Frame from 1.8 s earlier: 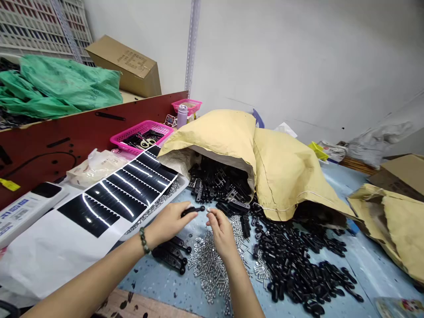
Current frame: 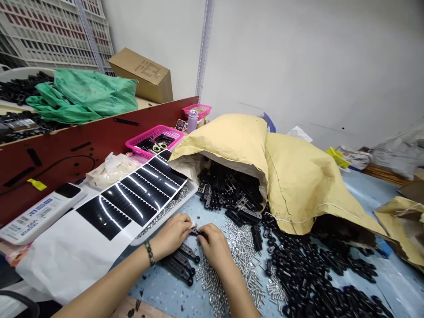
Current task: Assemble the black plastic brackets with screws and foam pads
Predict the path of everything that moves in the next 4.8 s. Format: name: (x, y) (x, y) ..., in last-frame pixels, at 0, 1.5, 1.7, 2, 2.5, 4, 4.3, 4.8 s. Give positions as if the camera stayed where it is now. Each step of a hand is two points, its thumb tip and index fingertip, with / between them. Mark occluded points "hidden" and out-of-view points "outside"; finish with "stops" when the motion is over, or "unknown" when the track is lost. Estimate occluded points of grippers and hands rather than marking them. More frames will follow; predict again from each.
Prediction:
black plastic bracket: (193, 230) hidden hidden hidden (189, 250) stops
black plastic bracket: hidden (216, 223) (220, 227) (215, 226) (206, 221) (205, 236) (203, 239) (196, 241)
left hand: (191, 229)/(194, 235) (218, 226)/(216, 229) (219, 229)/(219, 229) (217, 229)/(214, 232) (207, 223)/(209, 223) (209, 232)/(210, 234) (205, 233)/(207, 236) (202, 235)/(203, 239)
right hand: (204, 232)/(200, 229) (249, 226)/(245, 221) (230, 227)/(229, 220) (219, 224)/(216, 222) (215, 237)/(217, 230) (212, 243)/(209, 240) (211, 243)/(207, 241) (248, 259)/(243, 251)

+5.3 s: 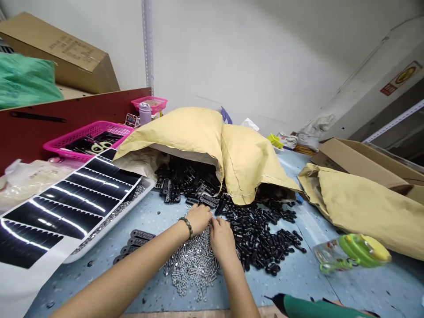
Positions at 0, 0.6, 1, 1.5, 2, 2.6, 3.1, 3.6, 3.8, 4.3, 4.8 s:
left hand: (214, 223)/(212, 219) (191, 221)/(190, 225) (139, 234)/(143, 235) (143, 242)/(145, 246) (143, 241)/(143, 246) (156, 242)/(149, 251) (139, 244)/(143, 246) (139, 262)/(142, 270) (138, 264)/(145, 268) (136, 274)/(147, 256) (132, 274)/(137, 242)
right hand: (215, 226)/(210, 220) (204, 234)/(200, 235) (159, 238)/(154, 241) (157, 238)/(152, 243) (166, 226)/(162, 223) (176, 226)/(174, 225) (158, 247)/(153, 245) (152, 252)/(144, 245) (158, 251)/(151, 246) (168, 272)/(163, 275) (166, 263)/(161, 264)

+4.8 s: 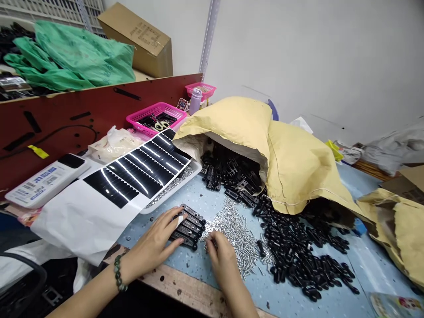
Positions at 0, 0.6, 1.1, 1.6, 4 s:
green electric screwdriver: hidden hidden hidden outside (233, 218)
right hand: (208, 240)/(204, 239) (191, 242)/(187, 245) (211, 265)/(221, 248) outside (205, 212)/(208, 210)

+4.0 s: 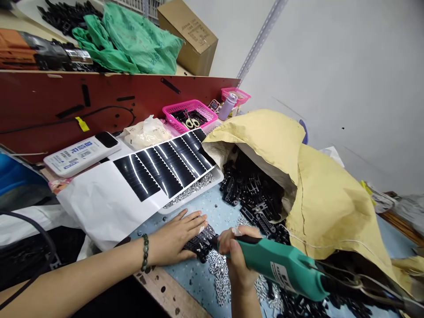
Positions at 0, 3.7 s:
white sheet of black foam pads: (140, 181) (130, 183)
left hand: (197, 256)/(210, 225) (116, 175)/(111, 156)
right hand: (234, 238)/(237, 236) (166, 227)/(178, 202)

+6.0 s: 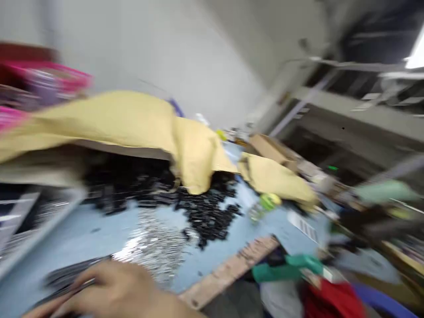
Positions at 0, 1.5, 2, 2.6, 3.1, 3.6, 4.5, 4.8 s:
black foam pad strip: hidden hidden hidden (118, 288) (61, 317) outside (60, 317) (66, 315)

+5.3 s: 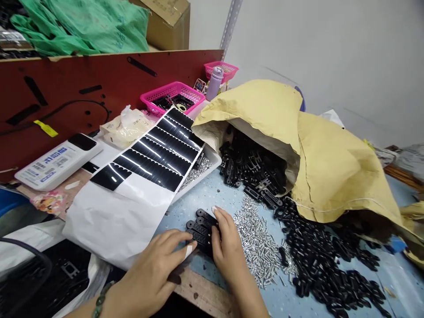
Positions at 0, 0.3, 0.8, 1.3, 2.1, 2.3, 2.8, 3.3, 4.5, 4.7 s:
bunch of black foam pads: (175, 278) (186, 239) (177, 272) (183, 264) (177, 257) (179, 257) (185, 255) (177, 224) (183, 218) (184, 217)
black foam pad strip: hidden hidden hidden hidden hidden hidden hidden (203, 226) (212, 232) hidden
left hand: (173, 261)/(200, 244) (178, 239)/(192, 217) (157, 271)/(194, 241) (171, 260)/(199, 240) (179, 244)/(198, 229) (175, 244)/(198, 227) (179, 246)/(203, 228) (185, 223)/(201, 206) (196, 236)/(219, 221) (191, 218)/(207, 199)
right hand: (214, 228)/(211, 208) (208, 248)/(203, 241) (206, 231)/(202, 235) (206, 236)/(209, 232) (209, 225)/(205, 228) (210, 225)/(206, 228) (210, 228)/(212, 227) (218, 230)/(213, 230) (211, 232)/(208, 219) (218, 229)/(213, 223)

